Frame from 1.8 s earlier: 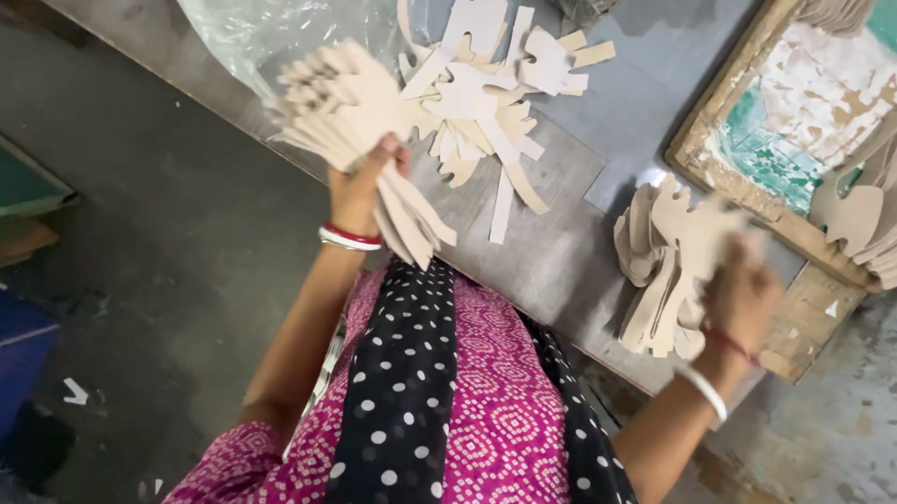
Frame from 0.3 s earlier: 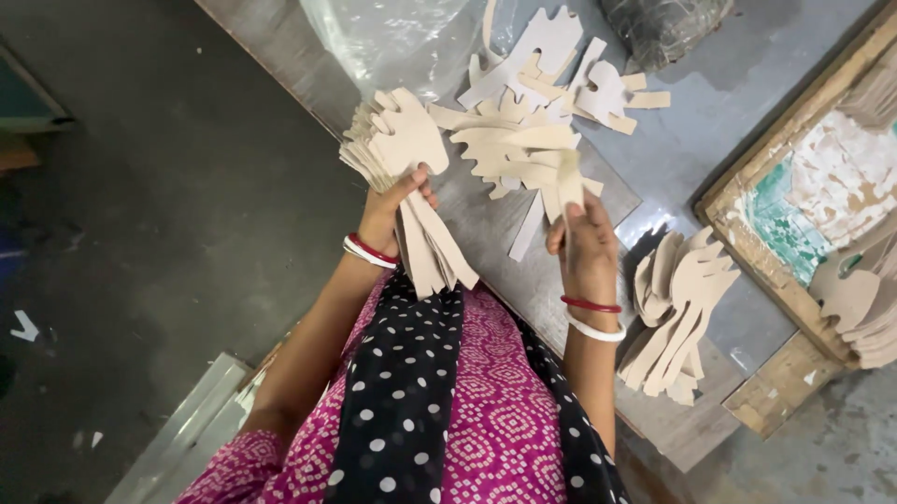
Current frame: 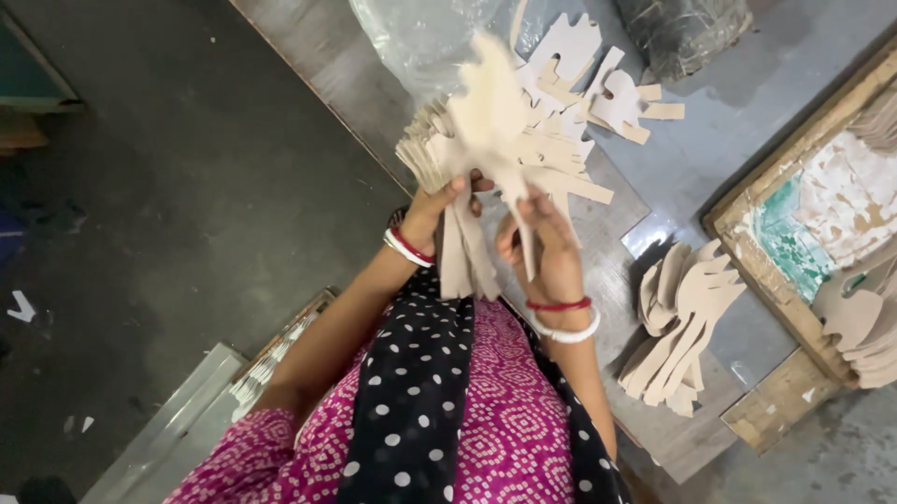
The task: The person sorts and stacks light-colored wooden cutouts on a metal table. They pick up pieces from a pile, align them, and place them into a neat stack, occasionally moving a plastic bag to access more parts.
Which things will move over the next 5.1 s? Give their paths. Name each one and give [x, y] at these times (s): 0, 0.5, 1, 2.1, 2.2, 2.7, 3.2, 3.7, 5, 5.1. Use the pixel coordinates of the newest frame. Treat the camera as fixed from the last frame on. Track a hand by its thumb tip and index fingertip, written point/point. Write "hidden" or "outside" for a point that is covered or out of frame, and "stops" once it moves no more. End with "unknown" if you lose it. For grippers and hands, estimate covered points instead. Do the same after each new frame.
fanned bundle of beige cutouts: [451, 182] [463, 180] [449, 188] [396, 169] [393, 166] [356, 147] [274, 152] [318, 145] [416, 167] [416, 167]
beige long-tailed cutout: [493, 119] [488, 149] [471, 150] hidden hidden hidden hidden hidden hidden hidden
beige long-tailed cutout: hidden hidden hidden [406, 125] [405, 123] [364, 107] [250, 100] [317, 98] hidden hidden
beige long-tailed cutout: hidden hidden hidden hidden hidden hidden hidden [513, 162] [440, 130] [440, 128]
left hand: [461, 182]/[473, 173] [474, 186]/[483, 184] [462, 203]/[473, 194] [406, 162]/[416, 152] [390, 168]/[413, 156] [367, 147]/[390, 148] [280, 144]/[283, 128] [333, 141]/[337, 131] [436, 165]/[440, 160] [435, 165]/[439, 159]
right hand: [530, 202]/[512, 178] [515, 214]/[536, 204] [479, 163]/[510, 143] [416, 184]/[409, 158] [409, 184]/[396, 154] [392, 194]/[374, 158] [432, 127]/[447, 102] [507, 282]/[494, 261] [495, 188]/[514, 165] [509, 188]/[517, 175]

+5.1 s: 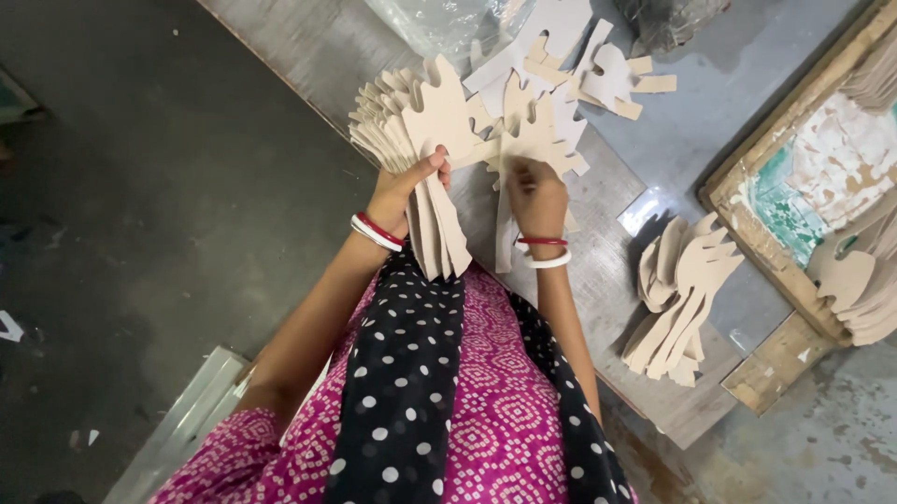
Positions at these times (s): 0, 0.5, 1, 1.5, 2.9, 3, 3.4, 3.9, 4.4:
fanned bundle of beige cutouts: [418, 161] [413, 159] [439, 156] [488, 153] [264, 96] [276, 95] [303, 112] [299, 138] [332, 144]
beige long-tailed cutout: [440, 119] [435, 116] [470, 117] hidden hidden hidden hidden hidden hidden
beige long-tailed cutout: hidden [533, 143] [527, 132] [609, 182] [654, 257] hidden hidden hidden hidden
beige long-tailed cutout: hidden hidden hidden hidden [537, 157] [617, 183] [642, 254] stops
beige long-tailed cutout: hidden hidden hidden hidden hidden hidden hidden [500, 150] [333, 95]
left hand: [438, 157]/[440, 151] [434, 153]/[437, 150] [462, 152]/[466, 151] [524, 161]/[516, 159] [253, 85]/[278, 81] [264, 84]/[289, 81] [293, 101]/[314, 96] [301, 139]/[322, 130] [326, 140]/[355, 133]
right hand: [510, 174]/[517, 160] [510, 185]/[512, 169] [527, 168]/[528, 145] [627, 191]/[636, 172] [564, 180]/[570, 179] [624, 244]/[631, 244] [677, 266]/[689, 271] [458, 160]/[468, 156] [353, 195]/[335, 166]

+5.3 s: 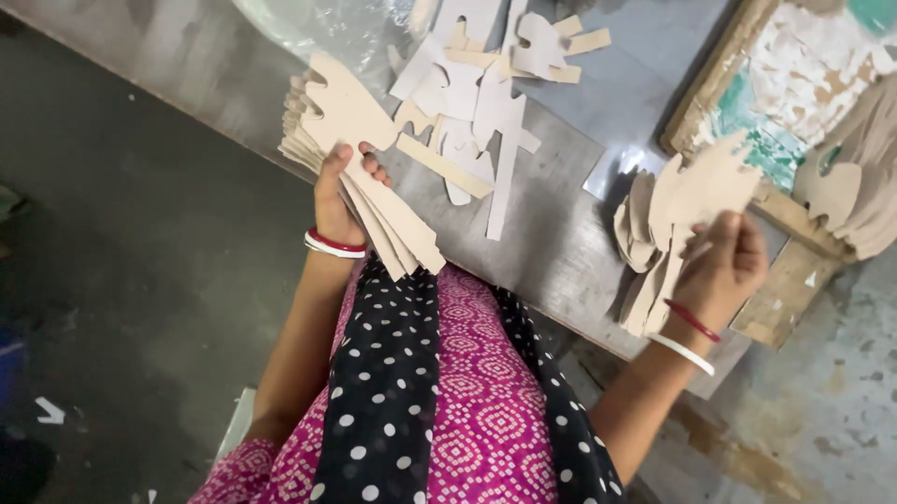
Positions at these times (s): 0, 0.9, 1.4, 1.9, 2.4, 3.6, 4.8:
fanned bundle of beige cutouts: [348, 161] [366, 188] [373, 193] [315, 199] [338, 202] [313, 193] [368, 181]
beige long-tailed cutout: [348, 115] [358, 144] hidden hidden hidden hidden hidden
beige long-tailed cutout: [705, 189] [669, 224] [669, 224] [669, 224] [669, 224] [669, 224] hidden
beige long-tailed cutout: [500, 112] [507, 125] [361, 141] [278, 162] hidden hidden hidden
beige long-tailed cutout: hidden hidden hidden [474, 78] [345, 164] [307, 148] [373, 138]
beige long-tailed cutout: hidden hidden hidden hidden hidden [490, 125] [699, 226]
left hand: [342, 150]/[363, 152] [375, 186]/[380, 171] [369, 175]/[393, 163] [326, 197]/[322, 174] [350, 228]/[366, 192] [328, 191]/[343, 173] [383, 182]/[393, 169]
right hand: [733, 217]/[726, 213] [516, 144]/[541, 133] [413, 172]/[407, 157] [468, 101]/[472, 91] [344, 168]/[347, 137] [534, 173]/[543, 170] [606, 192]/[611, 164]

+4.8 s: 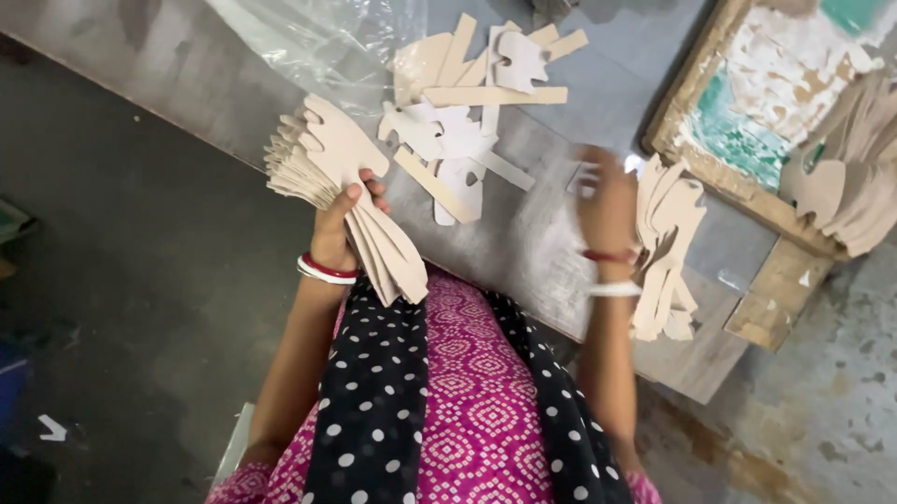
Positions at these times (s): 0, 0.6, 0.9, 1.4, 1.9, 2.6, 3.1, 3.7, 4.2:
fanned bundle of beige cutouts: [341, 189] [304, 203] [310, 198] [334, 206] [333, 222] [467, 129] [693, 108] [683, 163] [685, 163]
beige long-tailed cutout: [342, 146] [303, 158] [311, 153] hidden hidden hidden hidden hidden hidden
beige long-tailed cutout: hidden [495, 138] [513, 112] [349, 192] [376, 166] [725, 240] [698, 183] [697, 226] hidden
left hand: [355, 189]/[366, 175] [323, 200]/[334, 183] [330, 199]/[340, 181] [364, 220]/[367, 191] [369, 224]/[370, 199] [515, 167]/[511, 131] [698, 171]/[704, 133] [667, 186]/[671, 171] [674, 185]/[676, 168]
right hand: [583, 183]/[585, 154] [552, 138]/[549, 123] [521, 104]/[521, 99] [378, 190]/[356, 173] [393, 195]/[393, 193] [737, 264]/[741, 255] [715, 201]/[715, 208] [684, 223]/[711, 219] [651, 302]/[662, 269]

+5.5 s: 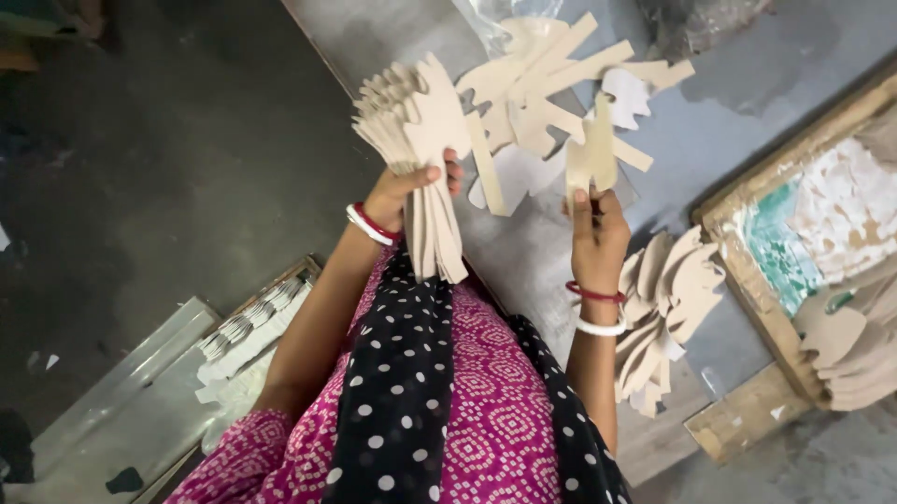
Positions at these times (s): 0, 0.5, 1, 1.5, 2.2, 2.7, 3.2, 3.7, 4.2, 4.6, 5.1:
fanned bundle of beige cutouts: [418, 157] [386, 146] [319, 98] [321, 119] [382, 93] [398, 101] [348, 117] [401, 145] [410, 152] [403, 140] [401, 148]
white and beige cutout: [591, 154] [423, 108] [316, 44] [325, 71] [398, 48] [421, 57] [364, 67] hidden hidden hidden hidden
white and beige cutout: [540, 119] [540, 119] [540, 119] [534, 112] [574, 143] [679, 250] [657, 263] [657, 263] hidden hidden hidden
white and beige cutout: hidden hidden hidden hidden [503, 119] [503, 119] [452, 132] outside [377, 67] [374, 61] [341, 54]
left hand: [436, 169]/[450, 154] [407, 160]/[422, 142] [314, 92]/[337, 96] [322, 110]/[341, 108] [391, 101]/[407, 97] [406, 108]/[418, 106] [371, 120]/[370, 104] [421, 138]/[434, 131] [432, 156]/[441, 140] [436, 156]/[449, 147] [402, 171]/[427, 150]
right hand: [580, 193]/[575, 195] [428, 153]/[425, 180] [452, 167]/[455, 173] [524, 116]/[528, 118] [575, 182]/[577, 181] [686, 266]/[721, 258] [482, 197]/[491, 184] [446, 190]/[441, 180] [431, 211]/[426, 204] [432, 231]/[412, 219] [416, 127]/[436, 100]

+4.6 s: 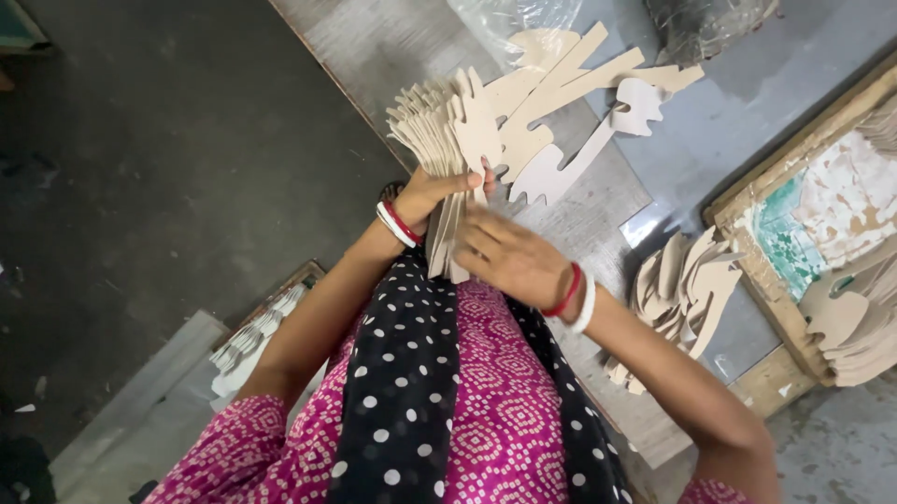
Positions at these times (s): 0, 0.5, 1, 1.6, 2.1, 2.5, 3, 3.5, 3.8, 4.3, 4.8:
fanned bundle of beige cutouts: [442, 165] [442, 175] [377, 159] [361, 149] [408, 148] [426, 145] [421, 152] [421, 151] [417, 152] [392, 146] [416, 143]
white and beige cutout: [476, 129] [455, 131] [348, 101] hidden hidden hidden hidden hidden hidden hidden hidden
beige long-tailed cutout: hidden hidden [514, 137] [551, 30] [571, 147] [706, 272] [689, 263] stops
beige long-tailed cutout: hidden hidden [497, 100] [495, 31] [549, 142] [559, 138] [555, 125] [438, 110] [436, 111] [411, 101] [445, 103]
white and beige cutout: [544, 178] [544, 178] [544, 178] [544, 178] [544, 178] [544, 178] [544, 178] [544, 178] [544, 178] [544, 187] [844, 323]
left hand: [477, 180]/[486, 168] [450, 201]/[470, 177] [394, 169]/[406, 157] [382, 150]/[391, 137] [432, 150]/[439, 140] [447, 158]/[454, 145] [443, 164]/[448, 151] [436, 164]/[454, 147] [437, 161]/[446, 147] [411, 147]/[422, 137] [432, 147]/[443, 140]
right hand: [481, 258]/[463, 248] [458, 154]/[469, 121] [541, 111]/[524, 84] [545, 79]/[550, 77] [568, 185]/[570, 188] [712, 307]/[725, 316] [534, 176]/[542, 162] [454, 192]/[445, 148] [460, 216]/[450, 191] [570, 175]/[571, 168] [719, 323]/[773, 308]

